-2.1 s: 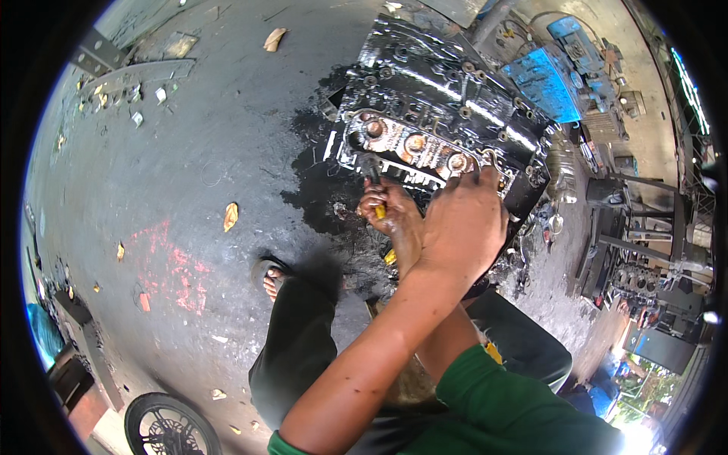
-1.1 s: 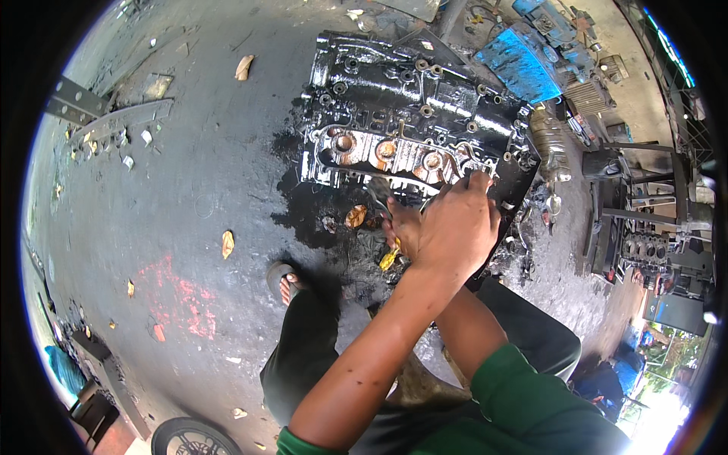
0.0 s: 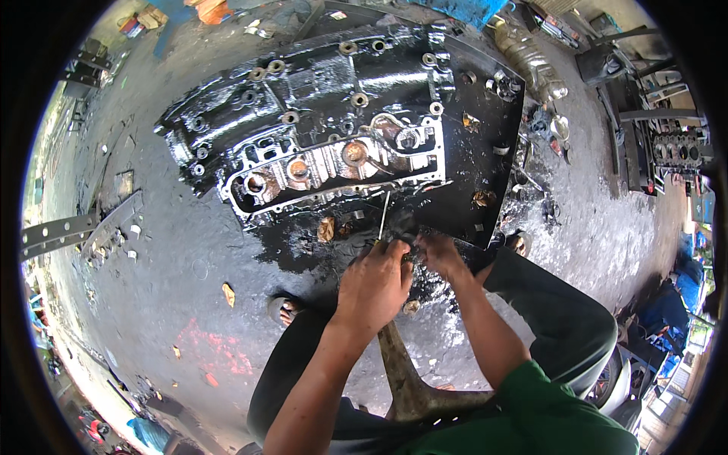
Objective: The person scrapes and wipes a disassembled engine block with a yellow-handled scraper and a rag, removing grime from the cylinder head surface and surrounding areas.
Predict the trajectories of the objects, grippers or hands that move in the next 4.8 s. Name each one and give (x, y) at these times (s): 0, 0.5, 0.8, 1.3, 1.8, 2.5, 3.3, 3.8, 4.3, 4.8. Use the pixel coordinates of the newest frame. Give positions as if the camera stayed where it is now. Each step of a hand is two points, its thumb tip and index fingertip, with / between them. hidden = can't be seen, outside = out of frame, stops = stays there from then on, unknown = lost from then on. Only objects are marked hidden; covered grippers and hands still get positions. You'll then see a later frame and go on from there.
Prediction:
cleaning brush with dark bristles: (407, 233) (366, 205) (371, 204) (371, 206) (363, 200) (394, 197) (407, 204) (396, 197) (399, 193) (468, 211)
left hand: (407, 265)/(402, 250) (414, 241)/(408, 223) (421, 242)/(412, 227) (422, 245)/(412, 227) (424, 247)/(415, 229) (430, 253)/(428, 237) (380, 247)/(377, 232) (356, 206)/(352, 193) (346, 196)/(348, 183) (376, 199)/(373, 187)
right hand: (412, 241)/(409, 243) (367, 215)/(370, 210) (378, 208)/(381, 208) (379, 210)/(384, 212) (369, 206)/(375, 212) (421, 206)/(404, 209) (415, 203)/(417, 216) (396, 213)/(396, 218) (416, 210)/(411, 203) (459, 220)/(461, 221)

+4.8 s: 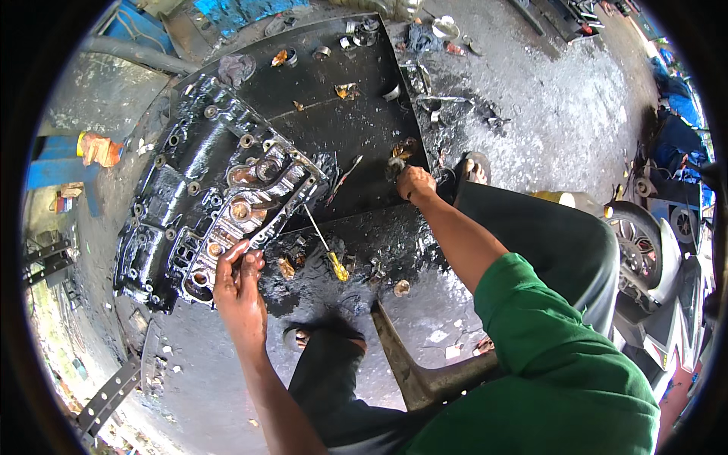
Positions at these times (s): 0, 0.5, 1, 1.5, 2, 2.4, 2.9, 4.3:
cleaning brush with dark bristles: (398, 171) (328, 196) (334, 190) (331, 184) (339, 182) (335, 187) (334, 192) (288, 210)
left hand: (248, 254)/(245, 243) (251, 252)/(249, 240) (215, 292)/(212, 279) (210, 324)/(207, 312) (193, 338)/(188, 325) (193, 311)/(187, 299) (197, 306)/(192, 294) (275, 315)/(269, 304)
right hand: (394, 185)/(398, 184) (331, 207)/(332, 214) (336, 207)/(342, 211) (326, 190)/(321, 193) (334, 184)/(324, 199) (333, 198)/(337, 204) (328, 186)/(338, 203) (306, 219)/(298, 203)

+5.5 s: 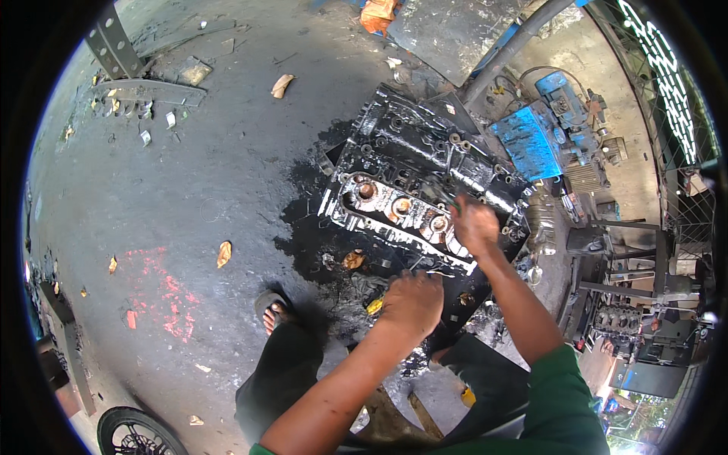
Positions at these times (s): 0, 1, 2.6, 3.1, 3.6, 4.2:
cleaning brush with dark bristles: (444, 198) (454, 202) (448, 175) (428, 176) (379, 171) (372, 170)
left hand: (431, 298)/(427, 280) (440, 307)/(435, 286) (441, 304)/(435, 284) (426, 296)/(424, 282) (431, 303)/(426, 293) (439, 306)/(436, 298)
right hand: (451, 209)/(460, 206) (460, 215)/(469, 210) (462, 186)/(467, 178) (437, 185)/(447, 184) (396, 185)/(397, 175) (393, 185)/(375, 166)

